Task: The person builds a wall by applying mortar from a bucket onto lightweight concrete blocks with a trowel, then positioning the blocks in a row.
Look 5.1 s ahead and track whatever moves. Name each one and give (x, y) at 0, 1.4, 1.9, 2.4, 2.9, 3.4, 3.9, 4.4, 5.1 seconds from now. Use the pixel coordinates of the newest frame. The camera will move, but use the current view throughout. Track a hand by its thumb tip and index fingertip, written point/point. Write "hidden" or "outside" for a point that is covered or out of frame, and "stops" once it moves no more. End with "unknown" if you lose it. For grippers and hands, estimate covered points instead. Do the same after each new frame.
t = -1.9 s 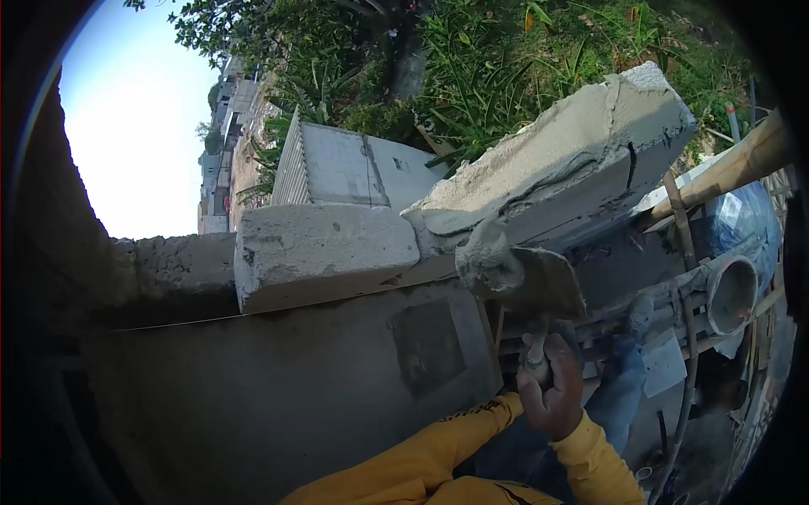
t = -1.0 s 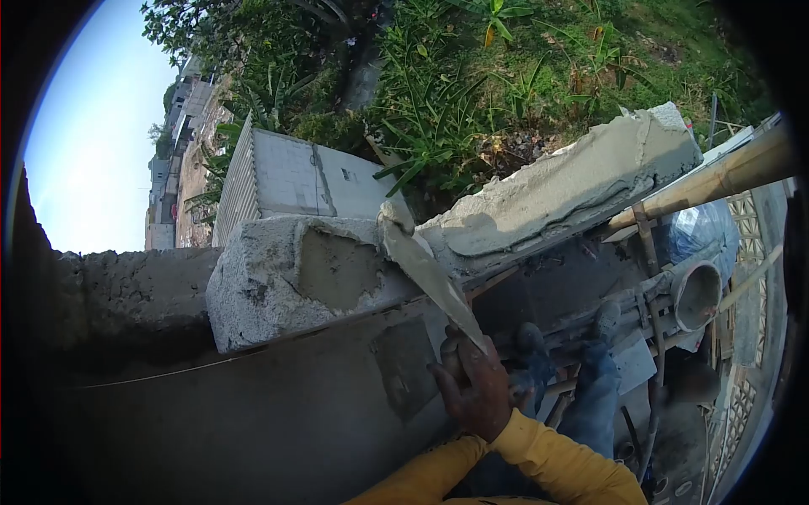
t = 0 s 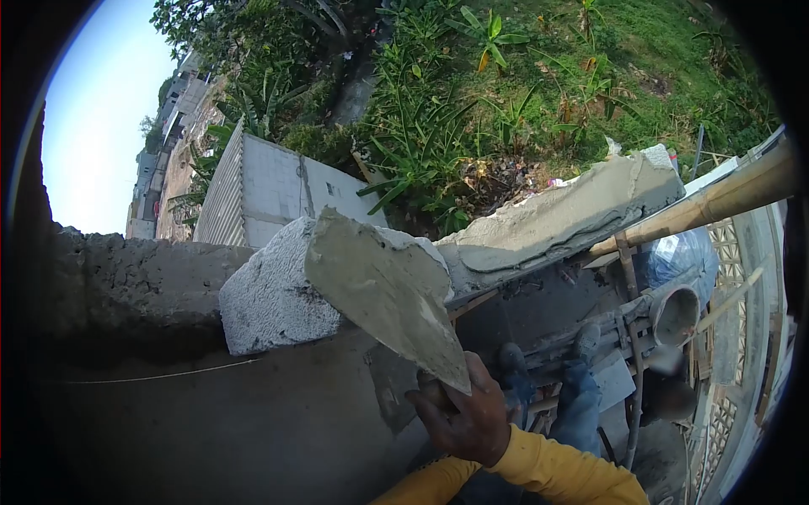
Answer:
wooden-handled steel trowel: (394, 312) (450, 370) (666, 352) (660, 339) stops
white lightweight concrete block: (612, 380) (612, 380) (612, 380) (612, 380) (612, 376) (606, 381) (648, 393) (661, 409) (424, 436)
left hand: (520, 403)/(507, 411) (521, 406)/(508, 412) (526, 398)/(517, 409) (526, 389)/(518, 398) (533, 378)/(525, 390) (535, 374)/(526, 383) (513, 375)/(504, 386) (461, 405)/(457, 412) (511, 350)/(541, 318)
right hand: (416, 407)/(431, 368) (461, 430)/(476, 403) (655, 356)/(653, 358) (665, 366)/(657, 364) (624, 377)/(629, 362) (611, 399)/(625, 381) (640, 423)/(664, 405) (679, 442)/(728, 382) (598, 380)/(495, 155)

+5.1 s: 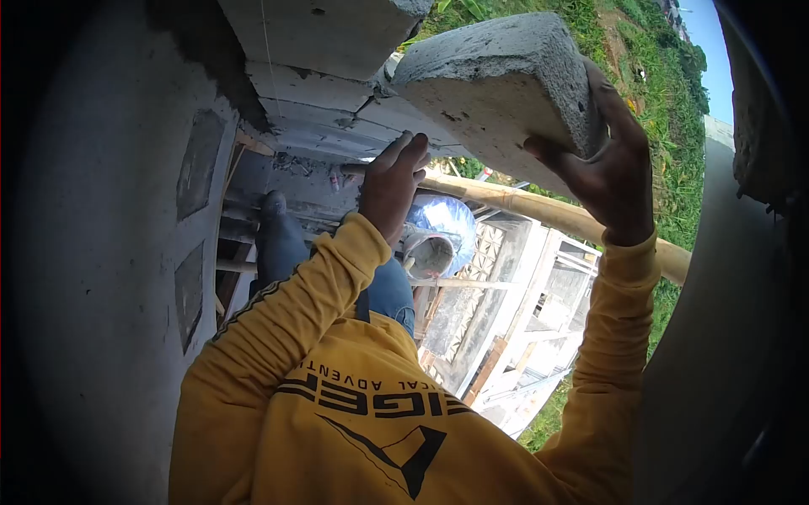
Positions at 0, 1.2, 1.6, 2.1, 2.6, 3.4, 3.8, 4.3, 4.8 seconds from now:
white lightweight concrete block: (499, 101) (471, 71) (471, 66) (478, 63) (478, 61) (473, 58) stops
left hand: (420, 134)/(419, 140) (413, 86)/(437, 99) (413, 84)/(434, 93) (412, 83)/(432, 103) (410, 83)/(434, 107) (412, 85)/(433, 109) (409, 87)/(428, 110) (407, 86)/(426, 110) (414, 83)/(432, 113)
right hand: (536, 142)/(577, 63) (506, 91)/(510, 8) (507, 91)/(515, 6) (509, 88)/(519, 10) (512, 85)/(523, 4) (510, 86)/(526, 7) (513, 92)/(532, 11) (513, 91)/(531, 9) (517, 91)/(530, 16)

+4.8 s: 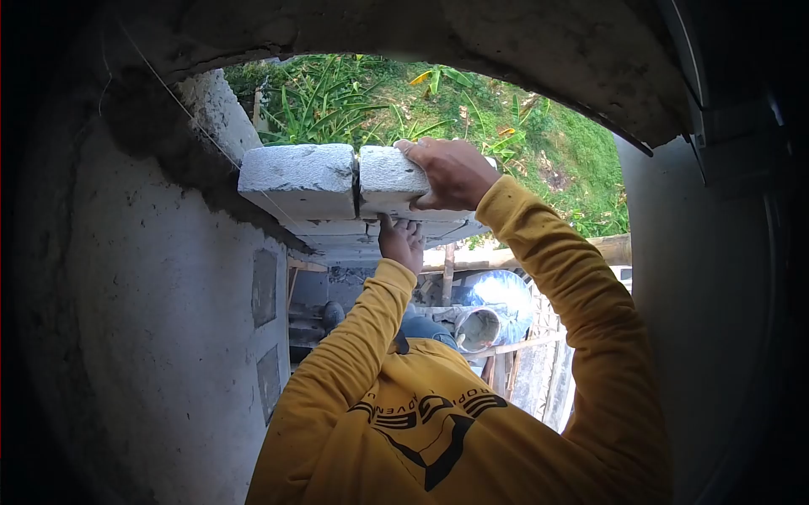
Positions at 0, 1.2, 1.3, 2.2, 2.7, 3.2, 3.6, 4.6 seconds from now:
white lightweight concrete block: (398, 181) (391, 183) (391, 183) (390, 183) (442, 194) (430, 189) stops
right hand: (415, 200)/(404, 147) (417, 201)/(407, 148) (417, 202)/(407, 146) (404, 201)/(418, 123) (460, 356)/(472, 348) (420, 430)/(424, 433) (425, 411)/(434, 410) (444, 414)/(464, 414)

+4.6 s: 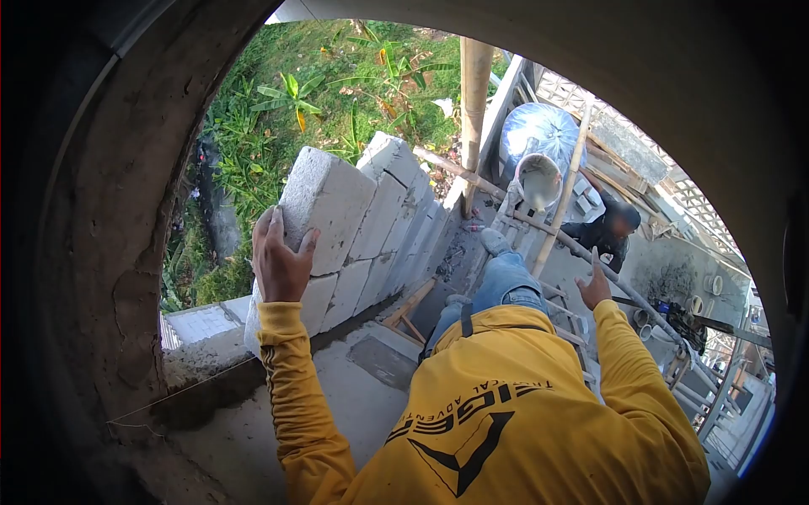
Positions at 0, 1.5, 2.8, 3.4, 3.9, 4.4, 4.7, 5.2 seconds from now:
left hand: (311, 233)/(277, 208) (469, 365)/(472, 372) (412, 353)/(420, 352) (406, 315)/(407, 325) (424, 320)/(420, 325) (413, 348)/(412, 355) (411, 355)/(410, 361) (427, 332)/(426, 339)
right hand: (579, 279)/(594, 257) (500, 211)/(507, 209) (574, 259)/(577, 257) (581, 331)/(584, 334) (596, 341)/(594, 345) (587, 336)/(585, 340) (583, 355)/(581, 360) (581, 353)/(579, 357)

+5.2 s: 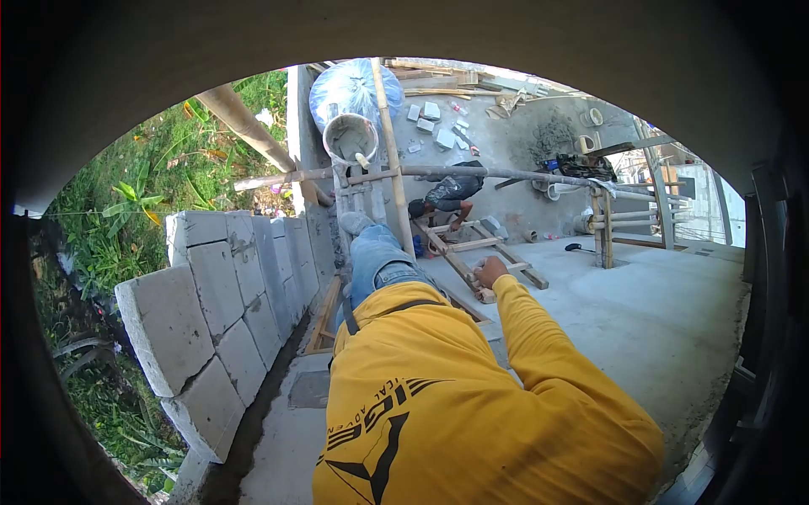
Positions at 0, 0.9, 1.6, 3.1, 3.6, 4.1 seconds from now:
left hand: (324, 346)/(328, 351) (341, 359)/(346, 362) (369, 365)/(375, 365) (298, 290)/(296, 281) unknown
right hand: (473, 269)/(474, 273) (459, 204)/(462, 206) (525, 166)/(490, 80) unknown

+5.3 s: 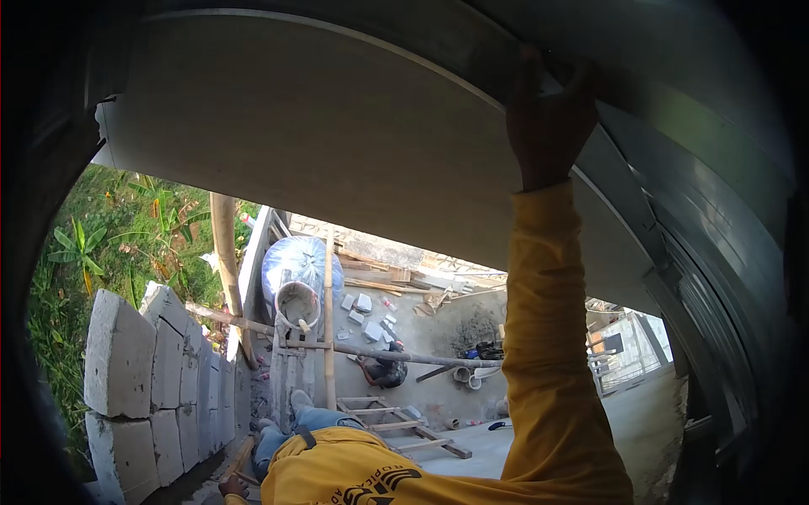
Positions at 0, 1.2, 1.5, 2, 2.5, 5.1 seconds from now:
right hand: (517, 48)/(557, 53) (520, 73)/(533, 58) (489, 66)/(531, 64) (455, 93)/(509, 89) (449, 104)/(499, 99) unknown

